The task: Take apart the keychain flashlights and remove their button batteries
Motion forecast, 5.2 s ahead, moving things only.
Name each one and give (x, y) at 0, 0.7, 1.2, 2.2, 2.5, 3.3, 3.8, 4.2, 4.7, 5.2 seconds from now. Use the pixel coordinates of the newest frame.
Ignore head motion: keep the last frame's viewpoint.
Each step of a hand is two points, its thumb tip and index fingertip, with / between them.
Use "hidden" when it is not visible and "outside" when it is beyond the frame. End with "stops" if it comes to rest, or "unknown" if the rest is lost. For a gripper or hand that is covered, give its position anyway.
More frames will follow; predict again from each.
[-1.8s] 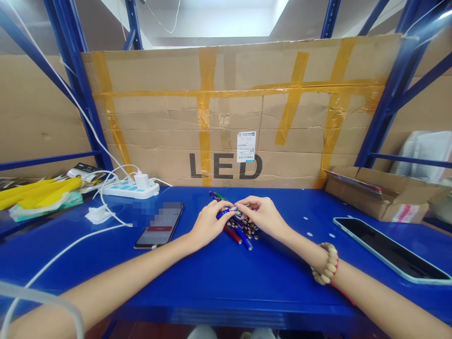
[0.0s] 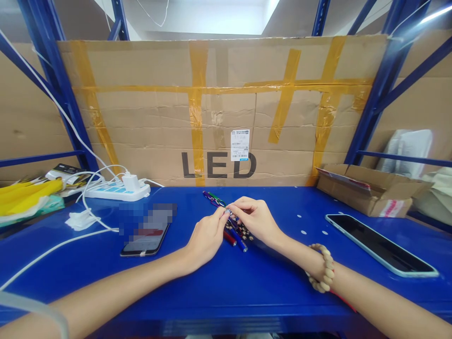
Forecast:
red keychain flashlight: (229, 237) (229, 237) (229, 237) (229, 237) (229, 237) (229, 237) (229, 237) (215, 245) (219, 248) (220, 239)
pile of keychain flashlights: (237, 227) (237, 227) (237, 227) (237, 227) (237, 227) (237, 227) (237, 227) (233, 218) (238, 216) (234, 216)
left hand: (226, 213)/(229, 221) (231, 209)/(223, 225) (232, 218)/(231, 210) (218, 218)/(229, 215) (219, 223)/(230, 223) (216, 214)/(213, 229) (211, 212)/(214, 211) (206, 207)/(211, 202) (206, 193)/(216, 193) (213, 208)/(218, 200)
right hand: (229, 206)/(228, 216) (231, 203)/(226, 210) (237, 198)/(233, 200) (233, 209)/(232, 213) (234, 216)/(237, 223) (234, 218)/(235, 225) (229, 216)/(231, 220) (220, 245)/(214, 233) (219, 265)/(207, 240) (218, 251)/(211, 233)

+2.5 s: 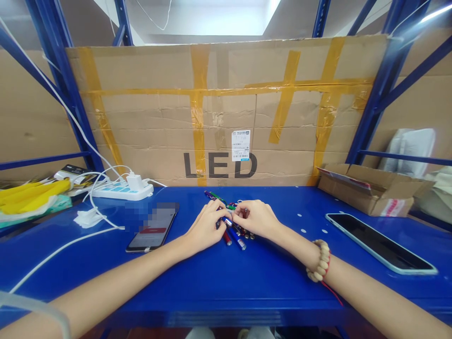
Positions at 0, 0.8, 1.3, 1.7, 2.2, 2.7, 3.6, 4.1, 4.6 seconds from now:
red keychain flashlight: (227, 236) (227, 236) (227, 236) (216, 241) (220, 244) (221, 236) stops
pile of keychain flashlights: (237, 224) (237, 224) (237, 224) (233, 215) (238, 214) (234, 214) (235, 212) (234, 212) (231, 216)
left hand: (221, 221)/(231, 222) (217, 212)/(214, 227) (213, 211)/(216, 210) (207, 206)/(212, 201) (208, 192)/(218, 192) (215, 207)/(219, 199) (209, 211)/(215, 211) (205, 211)/(215, 207) (215, 202)/(219, 200)
right hand: (235, 215)/(237, 221) (235, 217)/(236, 223) (230, 215)/(232, 219) (221, 242)/(215, 230) (220, 261)/(208, 237) (219, 248)/(212, 231) (219, 245)/(213, 230) (219, 244)/(213, 231) (226, 217)/(223, 206)

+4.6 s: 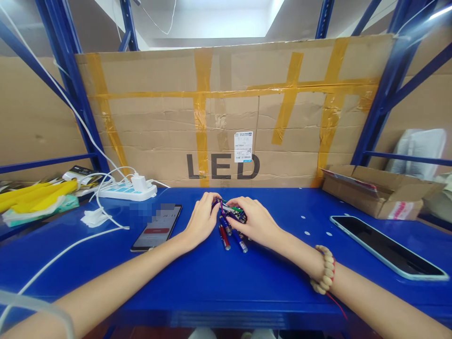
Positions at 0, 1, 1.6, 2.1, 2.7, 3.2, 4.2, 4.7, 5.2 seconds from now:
blue-purple keychain flashlight: (218, 203) (222, 208) (223, 211) (225, 213) (225, 207) (222, 208) (219, 207) (225, 214) (221, 215)
left hand: (218, 203)/(222, 201) (228, 206)/(231, 206) (226, 205)/(225, 217) (226, 208)/(227, 218) (225, 203)/(230, 209) (229, 208)/(230, 208) (227, 205)/(227, 208) (228, 215)/(235, 215) (223, 215)/(230, 208)
right hand: (228, 218)/(226, 207) (238, 199)/(230, 195) (230, 216)/(225, 209) (231, 218)/(234, 220) (234, 205)/(234, 214) (240, 199)/(236, 201) (244, 198)/(242, 201) (240, 209)/(234, 210) (240, 210)/(234, 210)

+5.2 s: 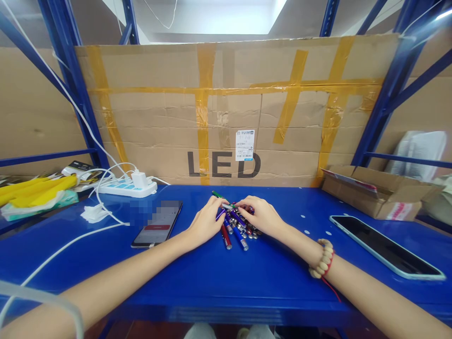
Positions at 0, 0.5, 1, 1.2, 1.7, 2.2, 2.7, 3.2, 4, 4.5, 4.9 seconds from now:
green keychain flashlight: hidden hidden hidden (219, 190) (237, 193) (203, 206) (214, 222) (215, 224) (229, 220) (229, 223) (228, 225)
left hand: (223, 213)/(230, 206) (214, 205)/(219, 200) (219, 197)/(225, 196) (221, 191)/(221, 193) (237, 190)/(241, 193) (208, 203)/(214, 202) (221, 220)/(225, 219) (220, 222)/(224, 221) (225, 227)/(232, 221) (229, 232)/(234, 224) (230, 234)/(234, 223)
right hand: (241, 208)/(235, 208) (245, 204)/(239, 204) (257, 197)/(250, 195) (259, 196)/(251, 195) (244, 195)/(238, 196) (220, 205)/(211, 199) (229, 228)/(223, 212) (225, 230)/(221, 219) (239, 216)/(231, 216) stops

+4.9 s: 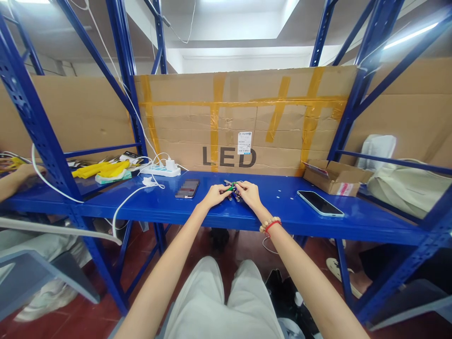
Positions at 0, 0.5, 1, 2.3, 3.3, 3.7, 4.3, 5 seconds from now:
left hand: (231, 191)/(234, 188) (231, 191)/(234, 187) (232, 191)/(235, 190) (230, 190)/(233, 187) (228, 190)/(234, 188) (229, 189)/(236, 187) (228, 188)/(232, 187) (222, 188)/(230, 186)

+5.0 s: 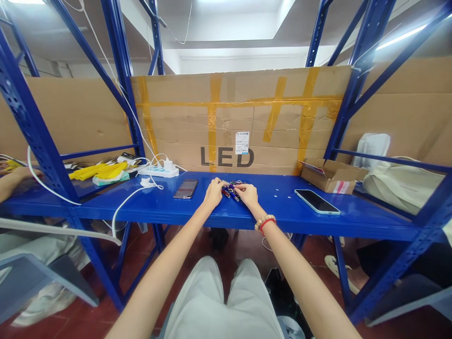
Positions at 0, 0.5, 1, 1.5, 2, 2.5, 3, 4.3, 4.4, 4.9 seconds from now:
pile of keychain flashlights: (231, 190) (231, 190) (231, 190) (231, 190) (231, 190) (231, 190) (231, 190) (235, 177) (238, 175) (245, 169)
left hand: (220, 188)/(228, 186) (221, 189)/(224, 188) (222, 186)/(225, 188) (222, 188)/(226, 190) (224, 188)/(229, 191) (223, 188)/(229, 192) (223, 188)/(229, 192) (246, 194)/(244, 182) (244, 189)/(242, 180) (246, 186)/(251, 180)
right hand: (235, 188)/(233, 188) (237, 190)/(232, 187) (234, 190)/(232, 191) (236, 187)/(233, 192) (238, 190)/(233, 188) (239, 188)/(235, 187) (239, 188)/(234, 187) (243, 183)/(246, 183) (240, 182)/(243, 182) (242, 181)/(240, 181)

